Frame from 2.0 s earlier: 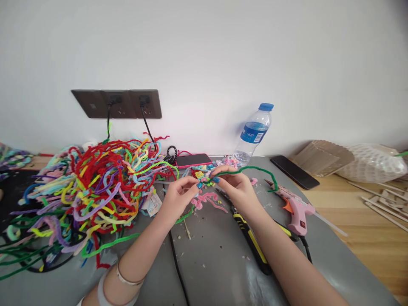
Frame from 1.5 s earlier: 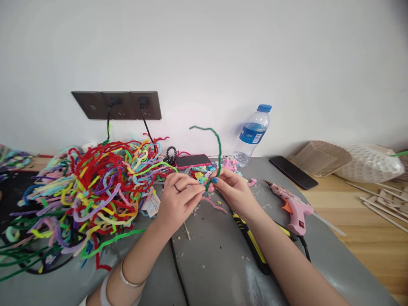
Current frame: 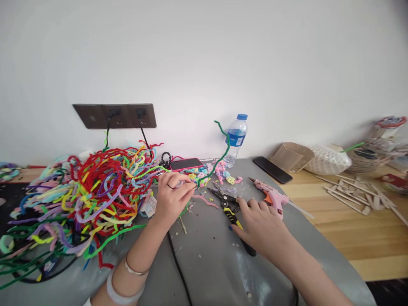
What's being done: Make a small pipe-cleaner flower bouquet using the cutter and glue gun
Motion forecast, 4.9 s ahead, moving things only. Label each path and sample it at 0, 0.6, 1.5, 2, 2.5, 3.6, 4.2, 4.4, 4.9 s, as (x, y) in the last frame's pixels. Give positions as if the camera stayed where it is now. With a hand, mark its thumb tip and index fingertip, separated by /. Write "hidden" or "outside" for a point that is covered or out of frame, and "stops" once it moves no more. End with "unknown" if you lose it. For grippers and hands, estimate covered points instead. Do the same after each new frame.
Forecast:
dark green pipe cleaner: (226, 151) (233, 150) (245, 165) (245, 169) (272, 200) (237, 182) stops
black and yellow wire cutter: (233, 216) (262, 224) (262, 215) (257, 214) (256, 216) (230, 219) stops
left hand: (192, 184)/(195, 187) (193, 185)/(196, 189) (200, 192)/(204, 196) (201, 192)/(202, 195) (201, 193)/(203, 194) (195, 186)/(200, 190) (193, 186)/(199, 189) (193, 187)/(202, 193) (194, 190)/(204, 187)
right hand: (236, 220)/(239, 205) (265, 234)/(259, 223) (268, 226)/(249, 212) (263, 223)/(249, 213) (261, 223)/(246, 210) (221, 206)/(221, 198) (196, 180)/(197, 186) (199, 183)/(198, 188) (202, 177)/(200, 183)

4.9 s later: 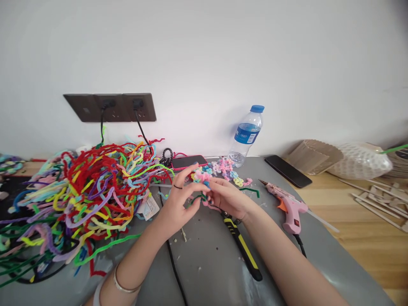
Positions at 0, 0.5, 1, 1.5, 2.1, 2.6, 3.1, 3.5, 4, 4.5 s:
left hand: (195, 195)/(207, 192) (201, 190)/(202, 192) (202, 193)/(200, 194) (201, 192)/(201, 192) (201, 194)/(201, 195) (200, 194)/(201, 199) (198, 190)/(202, 196) (200, 193)/(201, 194) (200, 192)/(200, 194) (199, 195)/(198, 197)
right hand: (204, 181)/(202, 187) (207, 176)/(208, 180) (203, 181)/(203, 184) (201, 185)/(198, 184) (199, 189)/(206, 193) (199, 189)/(209, 194) (199, 184)/(208, 192) (199, 186)/(207, 191) (200, 185)/(210, 190) (208, 172)/(207, 180)

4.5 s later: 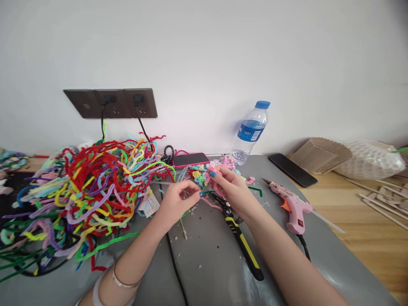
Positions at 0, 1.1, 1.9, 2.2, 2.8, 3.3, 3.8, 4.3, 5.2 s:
dark green pipe cleaner: (214, 192) (214, 192) (214, 192) (214, 192) (214, 192) (214, 192) (214, 192) (210, 191) (256, 155)
small pastel pipe-cleaner flower bunch: (209, 175) (201, 173) (200, 173) (203, 169) (207, 175) (205, 185) (183, 171) stops
left hand: (201, 193)/(200, 195) (198, 188)/(198, 186) (185, 175)/(180, 180) (177, 170)/(171, 182) (191, 182)/(192, 178) (205, 192)/(202, 192) (185, 173)/(183, 177) (188, 174)/(184, 174) (187, 175)/(176, 176)
right hand: (210, 170)/(209, 178) (210, 172)/(208, 172) (211, 172)/(209, 172) (218, 168)/(216, 169) (224, 164)/(219, 167) (205, 181)/(208, 182) (219, 179)/(214, 179) (207, 191)/(202, 194) (272, 152)/(276, 157)

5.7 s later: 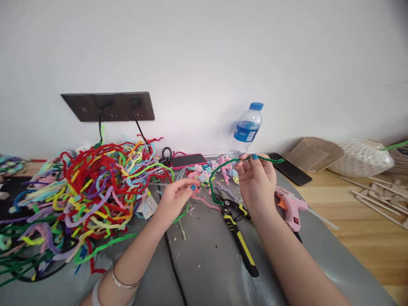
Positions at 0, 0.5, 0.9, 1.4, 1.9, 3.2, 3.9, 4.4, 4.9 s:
dark green pipe cleaner: (235, 160) (223, 162) (243, 181) (260, 178) (269, 179) (230, 179) (236, 197) (234, 200) (230, 200)
small pastel pipe-cleaner flower bunch: (193, 184) (206, 192) (203, 194) (202, 183) (196, 178) (192, 180) (195, 181) (194, 181) (189, 181)
left hand: (197, 187)/(199, 186) (205, 194)/(204, 200) (205, 197)/(207, 199) (198, 192)/(187, 186) (196, 185)/(192, 182) (195, 182)/(192, 186) (198, 187)/(193, 185) (199, 191)/(192, 188) (195, 188)/(187, 188)
right hand: (250, 153)/(254, 159) (234, 158)/(231, 155) (200, 187)/(196, 191) (229, 160)/(221, 160) (229, 157)/(222, 176) (203, 177)/(205, 178) (203, 185)/(210, 186) (200, 186)/(211, 185) (199, 183)/(202, 184)

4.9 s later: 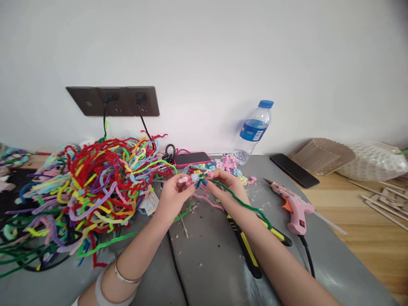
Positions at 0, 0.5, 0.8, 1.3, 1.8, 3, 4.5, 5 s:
dark green pipe cleaner: (237, 200) (228, 221) (227, 220) (221, 224) (244, 212) (204, 182) (192, 187) (201, 183)
small pastel pipe-cleaner flower bunch: (193, 178) (188, 176) (187, 175) (180, 171) (192, 178) (188, 174) (181, 171) (188, 174)
left hand: (199, 186)/(191, 186) (193, 180)/(185, 181) (193, 178)/(181, 181) (186, 174)/(177, 179) (198, 184)/(191, 183) (192, 178)/(182, 180) (186, 175)/(176, 177) (193, 178)/(183, 181)
right hand: (203, 182)/(207, 182) (202, 188)/(200, 195) (204, 185)/(200, 190) (194, 198)/(190, 205) (208, 180)/(207, 182) (203, 186)/(204, 192) (196, 194)/(192, 200) (203, 185)/(204, 194)

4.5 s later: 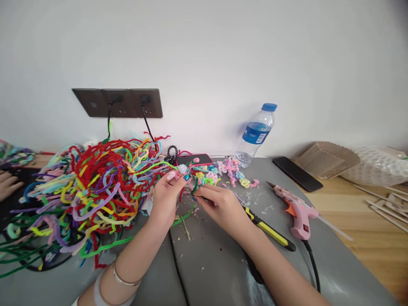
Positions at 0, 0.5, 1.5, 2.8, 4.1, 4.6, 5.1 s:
dark green pipe cleaner: (194, 189) (204, 185) (219, 196) (213, 187) (214, 194) stops
small pastel pipe-cleaner flower bunch: (184, 173) (191, 176) (194, 179) stops
left hand: (189, 177)/(179, 178) (196, 180)/(186, 183) (199, 185)/(192, 184) (197, 187)/(189, 186) (203, 185)/(201, 181) (204, 187)/(201, 185) (203, 184)/(199, 182)
right hand: (199, 196)/(195, 202) (205, 187)/(207, 196) (213, 182)/(213, 182) (210, 190)/(209, 187) (199, 187)/(202, 190) (204, 183)/(206, 187) (206, 190)/(210, 194)

